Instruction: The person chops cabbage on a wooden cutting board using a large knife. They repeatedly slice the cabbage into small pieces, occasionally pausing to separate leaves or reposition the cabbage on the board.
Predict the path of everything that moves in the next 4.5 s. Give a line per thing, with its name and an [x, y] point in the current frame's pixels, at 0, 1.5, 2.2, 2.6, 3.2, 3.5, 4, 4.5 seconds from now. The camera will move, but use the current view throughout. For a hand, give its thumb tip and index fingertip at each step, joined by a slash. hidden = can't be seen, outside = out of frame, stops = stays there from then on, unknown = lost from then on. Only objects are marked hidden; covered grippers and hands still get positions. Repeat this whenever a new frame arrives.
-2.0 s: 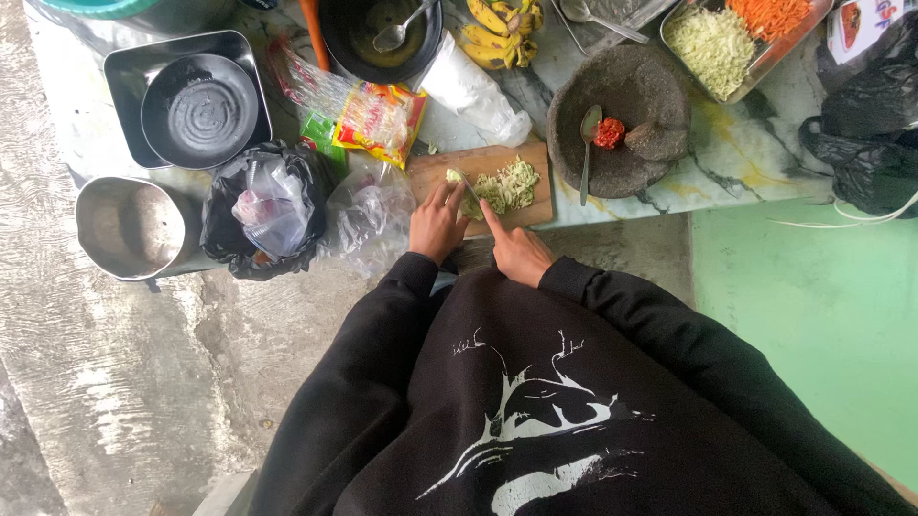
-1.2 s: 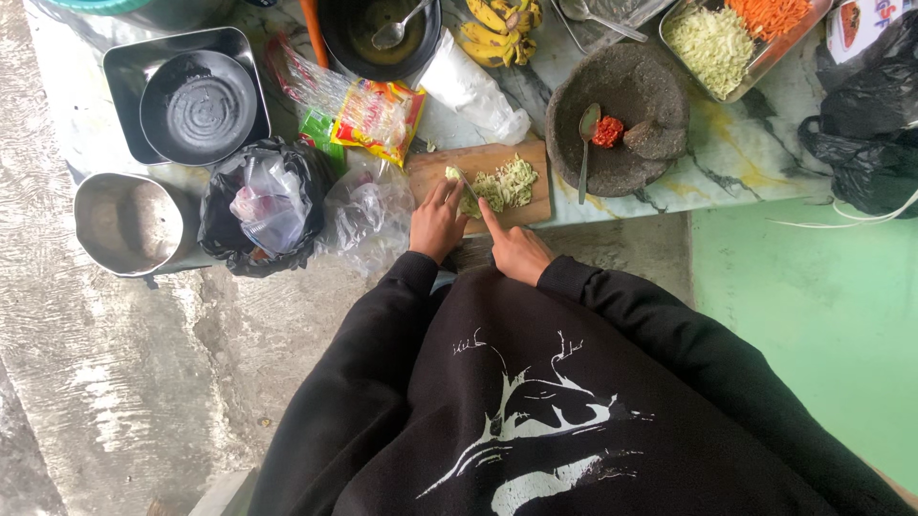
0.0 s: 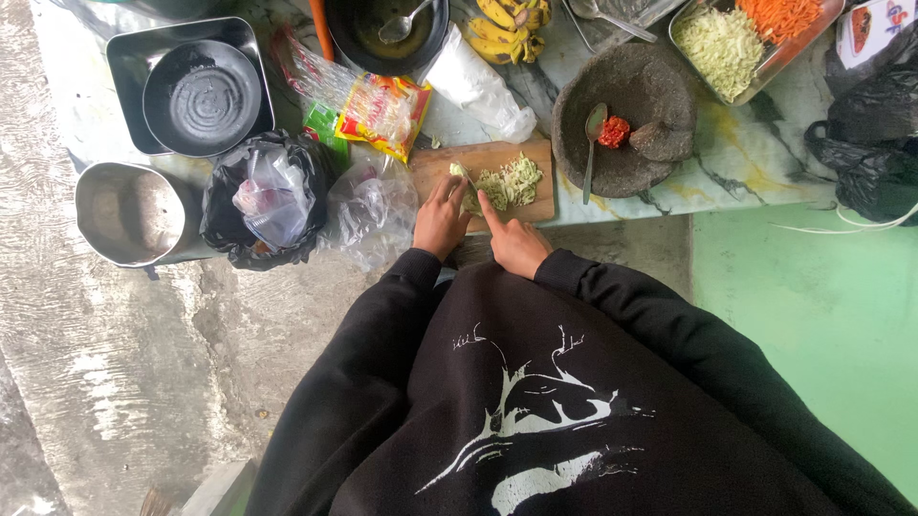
large knife with pink handle: [476, 189] [477, 189] [476, 187] [469, 171] [476, 192] [479, 193] [474, 189] [471, 186]
right hand: [497, 240]/[488, 189] [499, 239]/[488, 187] [495, 235]/[488, 188] [484, 216]/[473, 169] [495, 236]/[488, 197] [501, 242]/[489, 198] [498, 233]/[485, 189] [496, 233]/[481, 182]

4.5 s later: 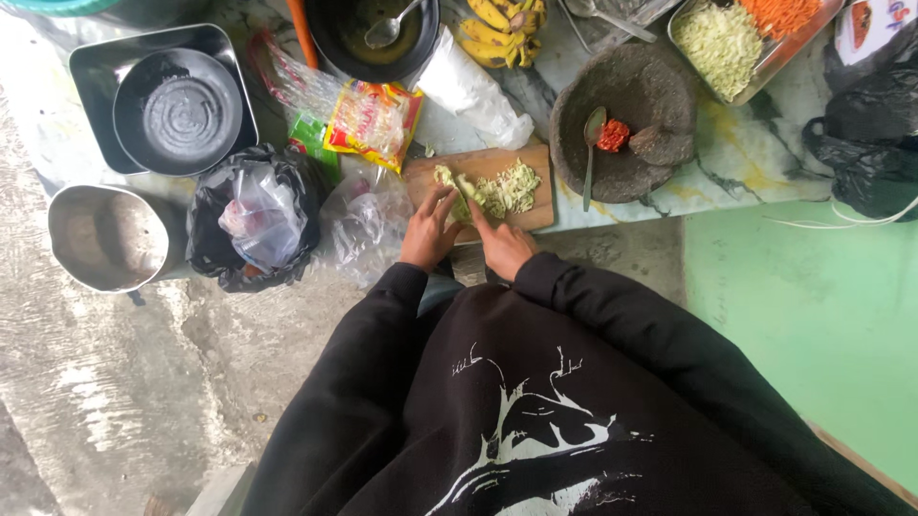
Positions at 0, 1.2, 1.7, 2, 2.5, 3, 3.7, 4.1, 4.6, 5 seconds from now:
large knife with pink handle: [465, 195] [544, 173] [553, 141] [529, 121] [549, 115] [542, 117] [521, 116] [528, 119] [524, 103] [583, 81]
thin wilted cabbage leaf: hidden hidden [510, 178] [507, 175] [504, 163] [511, 163] [502, 164] [479, 155] [498, 162] [516, 160]
left hand: [462, 226]/[455, 192] [475, 167]/[477, 148] [496, 185]/[497, 175] [503, 190]/[500, 183] [493, 172]/[497, 170] [503, 169]/[501, 164] [495, 165]/[501, 162] [473, 158]/[479, 154] [491, 173]/[493, 167] [509, 155]/[506, 167]
right hand: [491, 242]/[475, 192] [549, 223]/[561, 177] [540, 202]/[534, 181] [512, 193]/[519, 194] [507, 184]/[509, 184] [513, 180]/[517, 196] [510, 182]/[519, 194] [514, 171]/[523, 169] [505, 175]/[510, 175] [526, 159]/[523, 165]

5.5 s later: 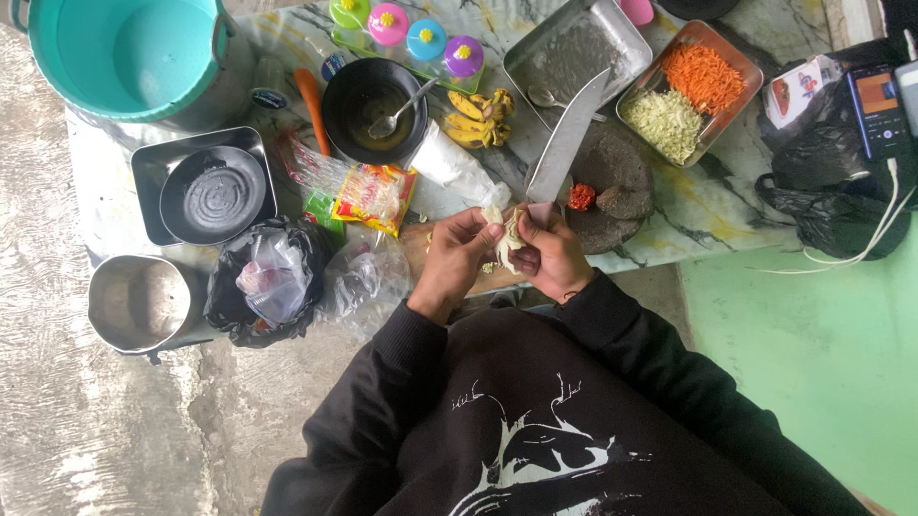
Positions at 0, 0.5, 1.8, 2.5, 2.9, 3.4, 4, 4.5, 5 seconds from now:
large knife with pink handle: [564, 146] [513, 163] [435, 186] [433, 186] [429, 191] [432, 201] [458, 185] [502, 216] [499, 218]
thin wilted cabbage leaf: [503, 235] [478, 237] [348, 245] [267, 298] [267, 298] hidden hidden hidden hidden
black plastic bag of scraps: [267, 281] [267, 281] [267, 281] [293, 285] [278, 289] [277, 287] [259, 285] [241, 282] [241, 282]
left hand: [498, 225]/[502, 231] [480, 235]/[487, 238] [349, 256]/[344, 250] [258, 315]/[249, 299] [219, 312]/[221, 293] [341, 272]/[324, 251] [308, 274]/[294, 246] [461, 257]/[421, 231] [432, 270]/[428, 232]
right hand: [525, 214]/[517, 221] [513, 227]/[513, 232] [445, 244]/[442, 242] [442, 246]/[438, 245] [437, 249]/[436, 251] [441, 260]/[438, 260] [464, 244]/[461, 248] [502, 267]/[505, 277] [499, 272]/[502, 282]

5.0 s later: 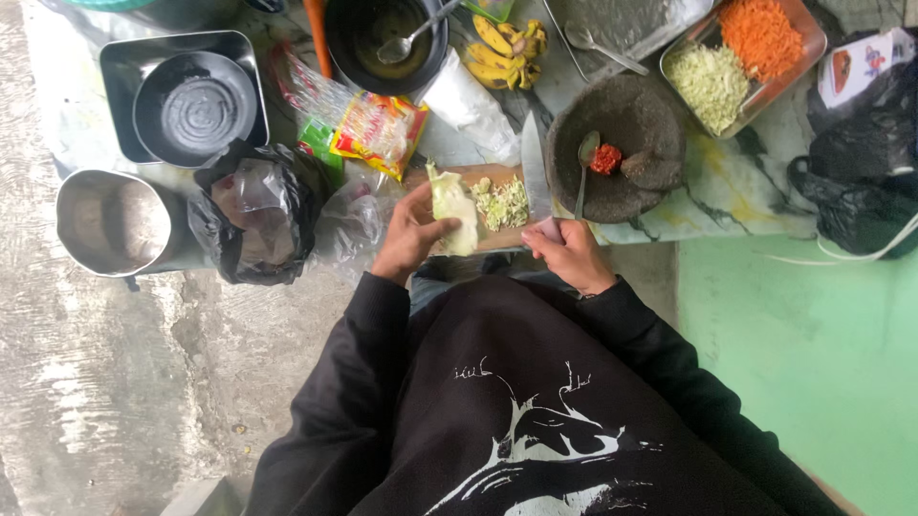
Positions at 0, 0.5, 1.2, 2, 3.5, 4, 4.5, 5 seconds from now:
large knife with pink handle: [535, 176] [540, 127] [586, 116] [578, 123] [561, 117] [506, 129] [511, 155] [483, 225]
pale green cabbage chunk: [452, 212] [474, 228] [500, 206] [499, 224] [480, 219] [462, 216] [440, 209] [448, 211]
left hand: [457, 224]/[455, 181] [469, 254]/[477, 176] [494, 243]/[480, 174] [504, 252]/[485, 194] [490, 248]/[468, 197] [489, 245]/[453, 193] [456, 231]/[448, 182] [453, 242]/[446, 211]
right hand: [527, 235]/[526, 245] [515, 227]/[513, 202] [527, 215]/[530, 218] [518, 228]/[519, 221] [511, 200]/[503, 206] [488, 228]/[488, 211] [500, 207]/[505, 203] [495, 275]/[498, 235]

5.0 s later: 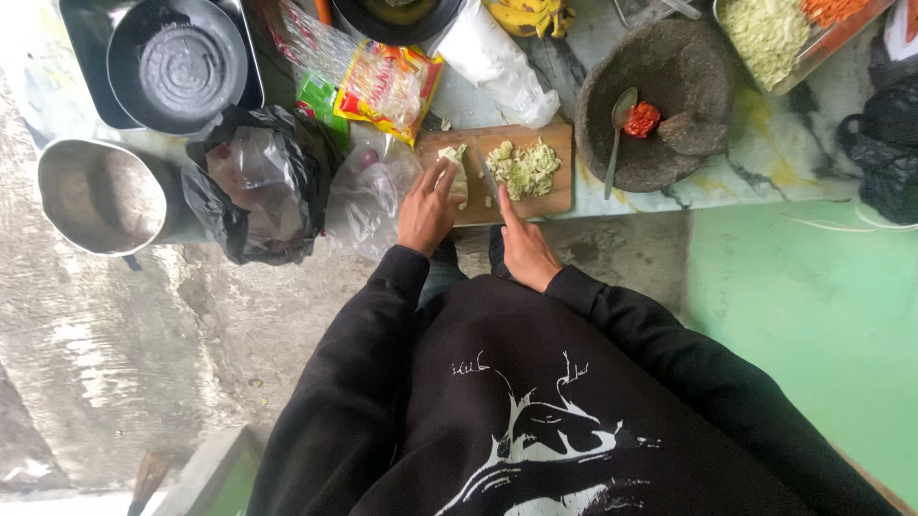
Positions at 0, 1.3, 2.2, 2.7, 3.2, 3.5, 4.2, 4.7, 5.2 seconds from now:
large knife with pink handle: [493, 179] [483, 182] [498, 187] [505, 182] [494, 189] [491, 171] [507, 175] [490, 164] [516, 179]
pale green cabbage chunk: [453, 172] [467, 178] [480, 194] [478, 191] [479, 187] [473, 185] [479, 185] stops
left hand: [460, 199]/[452, 165] [474, 207]/[467, 174] [467, 229]/[481, 190] [473, 224]/[480, 188] [483, 223]/[475, 181] [481, 217]/[475, 180] [477, 217]/[480, 177] [473, 222]/[482, 180] [463, 218]/[482, 176]
right hand: [505, 233]/[510, 190] [492, 244]/[494, 197] [506, 240]/[509, 194] [511, 234]/[521, 191] [499, 245]/[509, 201] [494, 226]/[501, 179] [509, 227]/[520, 186] [506, 215]/[502, 172] [520, 226]/[527, 186]

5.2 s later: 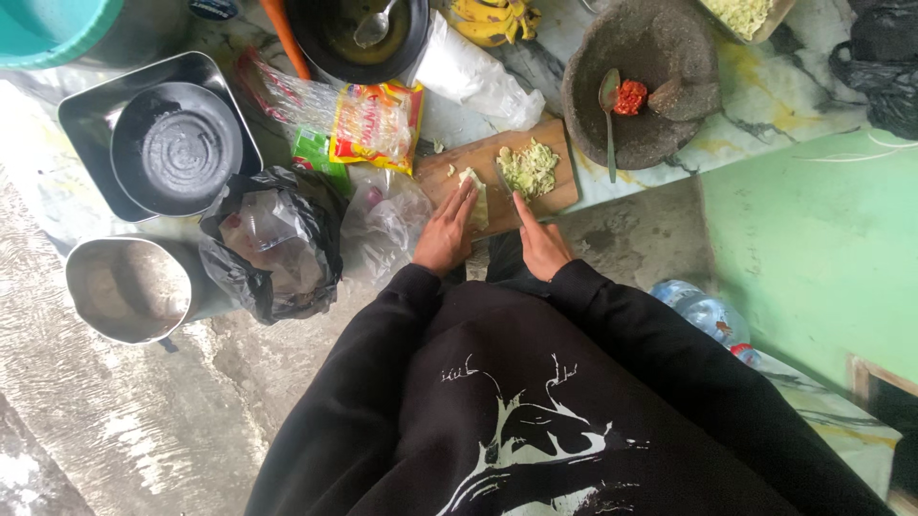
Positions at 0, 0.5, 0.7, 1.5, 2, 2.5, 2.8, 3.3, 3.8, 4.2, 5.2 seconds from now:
large knife with pink handle: [508, 183] [487, 180] [483, 177] [497, 174] [497, 186] [496, 186] [505, 190] [499, 192] [492, 193] stops
left hand: [464, 231]/[473, 187] [456, 225]/[477, 190] [457, 225]/[476, 191] [464, 220]/[478, 194] [466, 213]/[477, 192] [464, 213]/[475, 194] [462, 215]/[476, 193] [470, 216]/[477, 188] [487, 215]/[462, 187] [472, 226]/[464, 182] [474, 224]/[472, 187]
right hand: [521, 228]/[520, 188] [517, 219]/[501, 181] [512, 214]/[496, 175] [520, 221]/[510, 179] [527, 228]/[515, 189] [519, 228]/[508, 188] [532, 236]/[525, 196] [521, 240]/[518, 196] [510, 243]/[507, 200] [506, 243]/[503, 198] [504, 247]/[501, 204]

